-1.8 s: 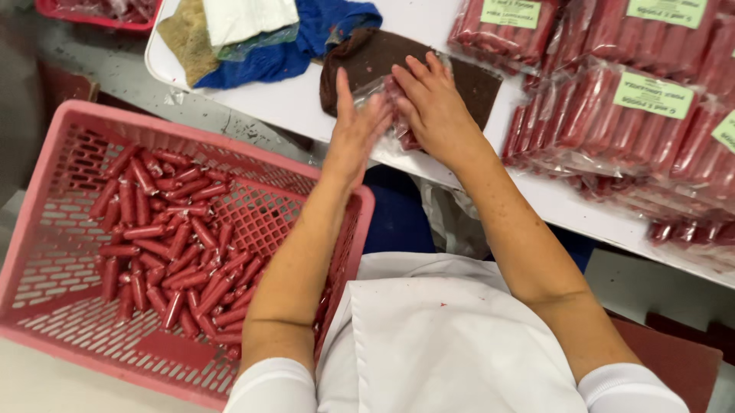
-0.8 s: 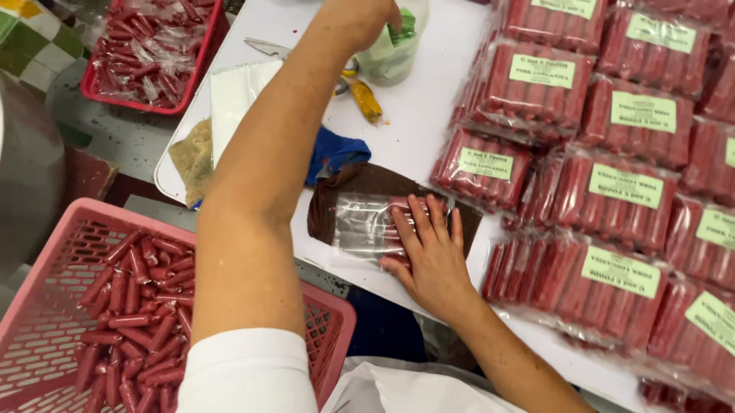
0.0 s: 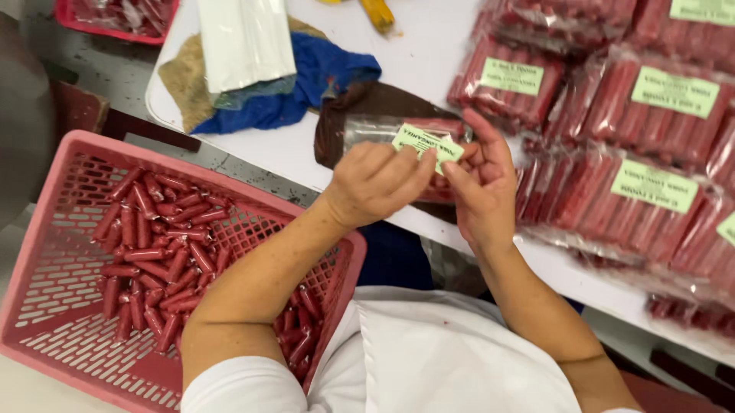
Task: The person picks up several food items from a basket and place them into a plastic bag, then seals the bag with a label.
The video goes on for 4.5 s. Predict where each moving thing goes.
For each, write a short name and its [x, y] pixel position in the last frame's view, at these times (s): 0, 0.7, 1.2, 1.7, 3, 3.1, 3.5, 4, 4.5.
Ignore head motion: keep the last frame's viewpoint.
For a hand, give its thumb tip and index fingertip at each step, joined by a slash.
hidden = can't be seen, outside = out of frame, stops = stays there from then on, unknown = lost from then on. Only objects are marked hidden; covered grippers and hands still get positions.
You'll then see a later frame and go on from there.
clear plastic bag of sausages: [411, 149] [411, 149] [410, 157] [413, 158] [413, 158] [407, 160] [395, 163] [402, 180] [414, 169]
light green paper label: [427, 147] [400, 158] [362, 157] [387, 159] [416, 157] [414, 158] [419, 164] hidden hidden
left hand: [427, 161]/[437, 156] [395, 175]/[389, 165] [354, 164]/[349, 164] [381, 161]/[379, 166] [413, 164]/[407, 167] [385, 161]/[388, 171] [364, 199]/[361, 199] [379, 201]/[368, 169] [420, 222]/[405, 185]
right hand: [453, 165]/[478, 117] [417, 182]/[455, 130] [413, 202]/[441, 124] [421, 202]/[441, 124] [422, 180]/[426, 141] [424, 166]/[426, 131] [368, 134]/[366, 124] [441, 161]/[441, 160] [451, 162]/[482, 126]

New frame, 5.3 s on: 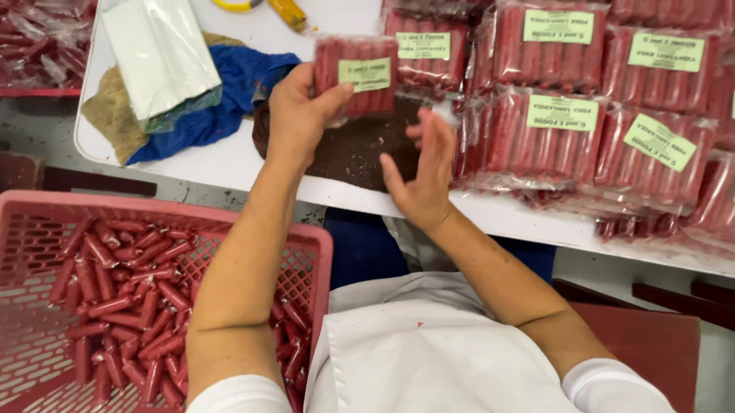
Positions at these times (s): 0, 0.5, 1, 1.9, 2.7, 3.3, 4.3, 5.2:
clear plastic bag of sausages: [355, 76] [429, 42] [427, 53] [427, 53] [427, 53] [427, 53] hidden hidden
light green paper label: [364, 75] [436, 31] [432, 38] [432, 38] [432, 38] [432, 38] hidden hidden
clear plastic bag: hidden hidden hidden [159, 61] [141, 79] [377, 135] [344, 121] [345, 134]
left hand: [352, 90]/[347, 76] [411, 25]/[385, 62] [217, 118]/[214, 111] [175, 94]/[178, 104] [200, 128]/[199, 98] [230, 215]/[298, 154] [324, 184]/[325, 162] [244, 260]/[247, 263]
right hand: [385, 157]/[423, 118] [385, 157]/[398, 129] [384, 155]/[373, 143] [383, 164]/[367, 161] [367, 180]/[360, 155] [372, 153]/[422, 49] [363, 147]/[361, 142] [363, 167]/[361, 163]

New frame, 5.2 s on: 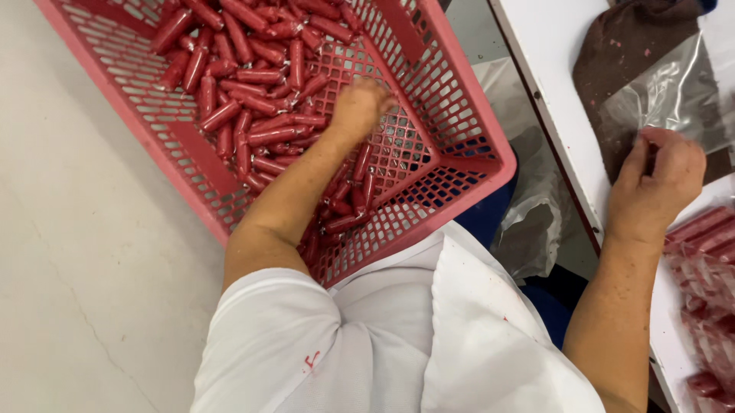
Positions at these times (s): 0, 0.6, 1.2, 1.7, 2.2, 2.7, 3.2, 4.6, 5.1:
clear plastic bag: [672, 98] [685, 90] [675, 109] [651, 111] [648, 121] [659, 112] [688, 100] [662, 107] [652, 123]
left hand: [383, 93]/[381, 98] [379, 84]/[385, 70] [378, 95]/[383, 77] [365, 153]/[373, 133] [374, 110]/[373, 92] [371, 167]/[381, 162] [391, 155]/[407, 144] [393, 136]/[399, 111] [375, 100]/[387, 79]
right hand: [647, 141]/[652, 137] [645, 134]/[642, 112] [655, 135]/[651, 130] [646, 134]/[626, 126] [659, 149]/[628, 121] [659, 150]/[632, 124] [657, 146]/[645, 122] [653, 141]/[638, 120] [651, 140]/[640, 121]

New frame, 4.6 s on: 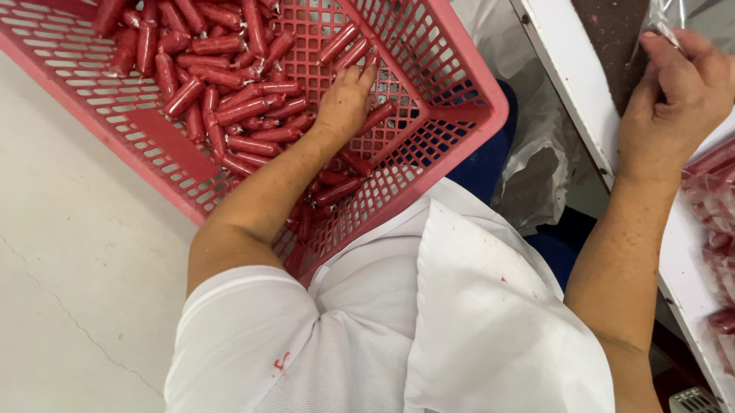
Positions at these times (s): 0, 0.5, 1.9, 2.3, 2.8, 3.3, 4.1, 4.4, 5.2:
clear plastic bag: [678, 16] [665, 39] [673, 26] [668, 21] hidden hidden outside outside outside
bunch of red sausages: [350, 53] [357, 51] [369, 106] [369, 106] [369, 106] [370, 100] [378, 83] [369, 66] [600, 91]
left hand: [372, 97]/[375, 67] [347, 59]/[357, 32] [298, 41]/[311, 24] [276, 39]/[283, 35] [339, 46]/[341, 41] [358, 102]/[368, 69] [371, 100]/[401, 79] [373, 97]/[377, 37] [573, 117]/[613, 72]
right hand: [667, 62]/[646, 38] [664, 60]/[649, 38] [663, 60]/[647, 42] [667, 63]/[654, 41] [673, 56]/[657, 32] [672, 55]/[652, 35] [682, 36]/[676, 9] [731, 57]/outside [637, 121]/[682, 29]

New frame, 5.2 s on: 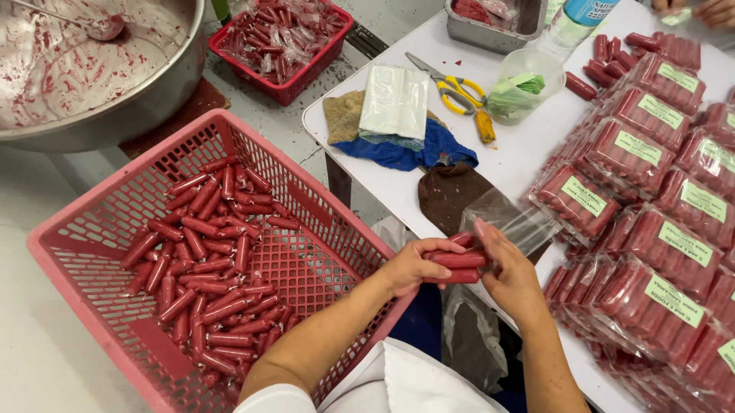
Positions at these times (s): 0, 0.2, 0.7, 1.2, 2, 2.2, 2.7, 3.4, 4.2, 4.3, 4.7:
clear plastic bag: [511, 224] [513, 225] [515, 224] [494, 216] [469, 216] [463, 216] [457, 218] [457, 215] [455, 223] [461, 220] [446, 218]
bunch of red sausages: [458, 260] [461, 253] [484, 241] [469, 238] [478, 216] [479, 216] [471, 215] [466, 211] [465, 219] [469, 217] [462, 216]
red sausage: hidden hidden hidden hidden hidden hidden hidden hidden [265, 249] [295, 251] [404, 243]
left hand: [450, 276]/[461, 250] [464, 277]/[468, 246] [474, 266]/[476, 226] [471, 250]/[475, 213] [464, 252]/[467, 204] [473, 237]/[474, 207] [464, 235]/[470, 221] [466, 222]/[462, 215] [263, 260]/[259, 249] [294, 265]/[289, 250] [402, 253]/[401, 237]
right hand: [486, 273]/[474, 227] [488, 272]/[471, 225] [477, 266]/[467, 224] [469, 262]/[468, 211] [497, 215]/[514, 195] [488, 218]/[505, 201] [486, 221]/[496, 204] [488, 217]/[480, 193] [490, 222]/[490, 198] stops

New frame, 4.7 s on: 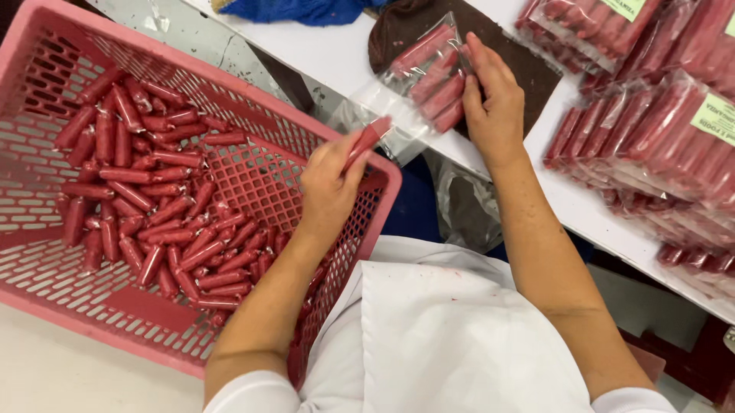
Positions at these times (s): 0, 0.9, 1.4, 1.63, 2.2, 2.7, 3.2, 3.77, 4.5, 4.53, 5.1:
clear plastic bag: [416, 86] [448, 57] [456, 52] [451, 65] [456, 68] [466, 73] [436, 88] [451, 66] [459, 60] stops
bunch of red sausages: [436, 78] [452, 53] [464, 42] [452, 51] [457, 57] [469, 65] [453, 77] [476, 70] stops
red sausage: [366, 140] [436, 35] [455, 28] [439, 42] [447, 38] [458, 46] hidden hidden hidden hidden hidden
left hand: [366, 154]/[360, 133] [418, 72]/[419, 70] [395, 85]/[384, 96] [406, 136]/[398, 142] [475, 89]/[463, 66] [463, 109]/[465, 72] [395, 83]/[383, 57] [436, 89]/outside unknown
right hand: [474, 77]/[471, 38] outside [418, 102]/[408, 44] [418, 81]/[409, 71] [461, 139]/[461, 128] [461, 143]/[461, 133] [463, 45]/[451, 23] [445, 106]/[475, 35] [458, 95]/[485, 37] [457, 95]/[483, 38] [449, 111]/[488, 30]

